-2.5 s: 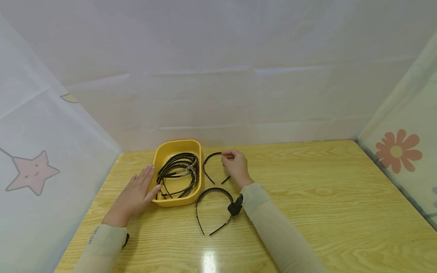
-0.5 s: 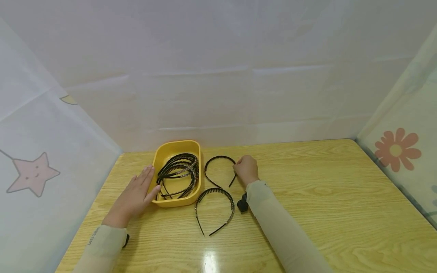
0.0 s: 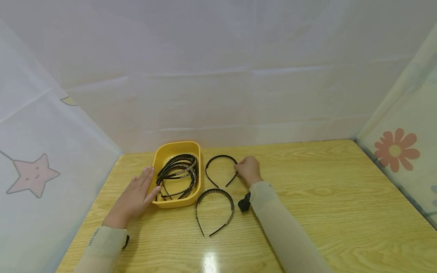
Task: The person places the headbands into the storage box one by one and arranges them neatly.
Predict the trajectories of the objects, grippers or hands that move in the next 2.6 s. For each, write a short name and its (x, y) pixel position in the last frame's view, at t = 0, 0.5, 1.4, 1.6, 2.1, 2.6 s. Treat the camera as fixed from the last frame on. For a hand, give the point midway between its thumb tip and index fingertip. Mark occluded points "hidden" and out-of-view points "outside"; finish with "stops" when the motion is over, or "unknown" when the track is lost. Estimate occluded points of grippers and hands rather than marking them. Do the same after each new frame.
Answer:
thin black headband: (221, 171) (222, 171) (222, 163) (221, 160) (208, 158) (192, 161)
right hand: (230, 168) (232, 165) (233, 159) (232, 157) (221, 157) (205, 161)

